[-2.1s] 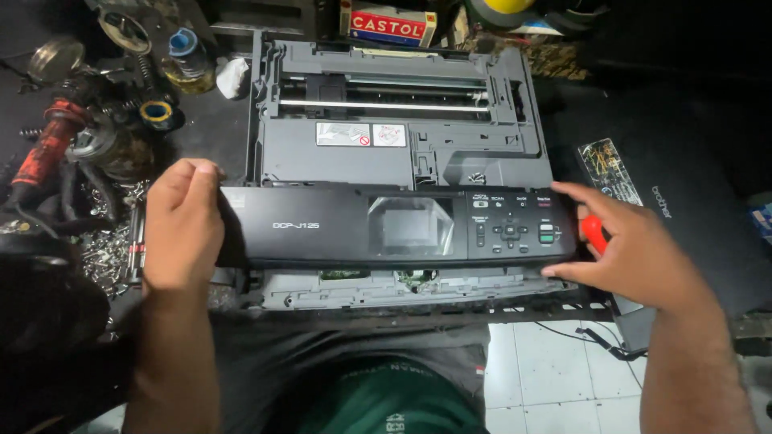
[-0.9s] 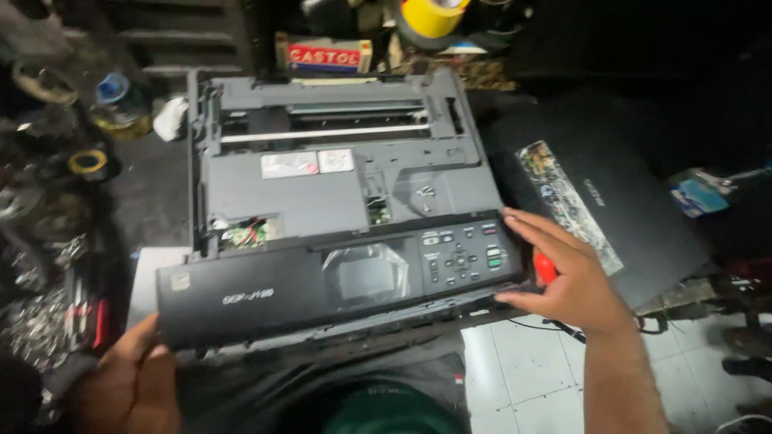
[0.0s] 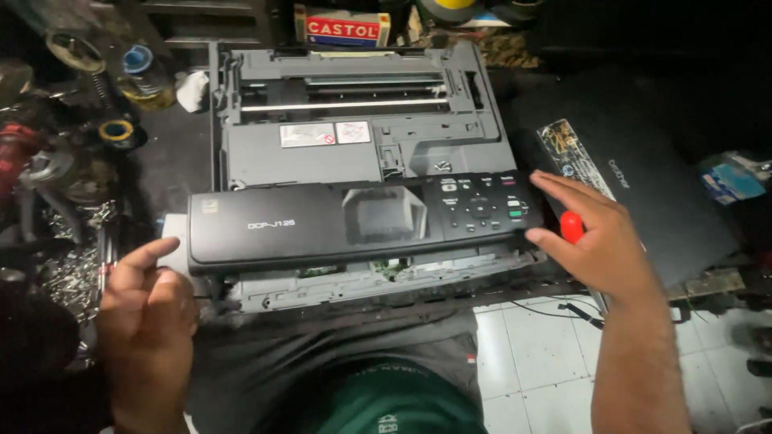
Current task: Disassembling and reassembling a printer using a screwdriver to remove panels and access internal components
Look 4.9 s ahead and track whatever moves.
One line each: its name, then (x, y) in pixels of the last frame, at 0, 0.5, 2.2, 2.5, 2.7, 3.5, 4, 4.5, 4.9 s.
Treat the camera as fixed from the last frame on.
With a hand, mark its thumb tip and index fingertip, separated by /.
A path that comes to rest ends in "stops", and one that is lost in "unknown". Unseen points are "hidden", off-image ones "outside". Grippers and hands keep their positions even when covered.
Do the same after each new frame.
long red-handled screwdriver: (577, 237) (581, 243) hidden (649, 282) (629, 291) (580, 274) (561, 277) (522, 277) (541, 262)
small metal screw: hidden hidden (307, 322) (384, 273) (396, 273) (395, 273) (393, 272) (397, 273) (360, 305)
left hand: (167, 278)/(174, 245) (156, 340)/(171, 305) (317, 322)/(320, 315) (386, 279)/(384, 284) (403, 278)/(389, 283) (399, 270)/(383, 278) (399, 272)/(381, 279) (407, 273)/(384, 284) (407, 308)/(387, 274)

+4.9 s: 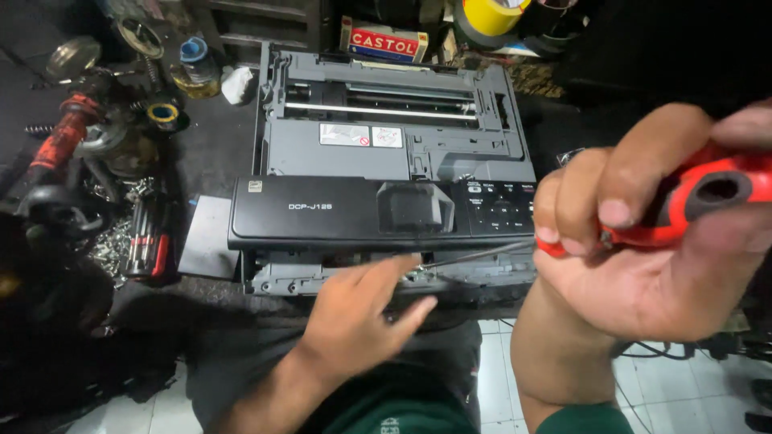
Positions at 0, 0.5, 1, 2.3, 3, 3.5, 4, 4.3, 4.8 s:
long red-handled screwdriver: (594, 239) (541, 202) (503, 193) (507, 242) (523, 269) (518, 269) (535, 271) (522, 286) (519, 266)
small metal screw: (416, 269) (401, 239) (375, 211) (383, 246) (388, 262) (390, 265) (390, 265) (387, 262) (383, 258)
left hand: (429, 300)/(413, 265) (381, 282)/(379, 331) (387, 288)/(377, 333) (388, 291)/(376, 325) (388, 290)/(372, 328) stops
right hand: (753, 215)/(707, 130) (639, 172)/(600, 126) (569, 191)/(545, 138) (543, 264)/(562, 191) (565, 334)/(549, 229) (572, 349)/(554, 236) (564, 363)/(554, 225) (561, 357)/(544, 238) (550, 341)/(543, 222)

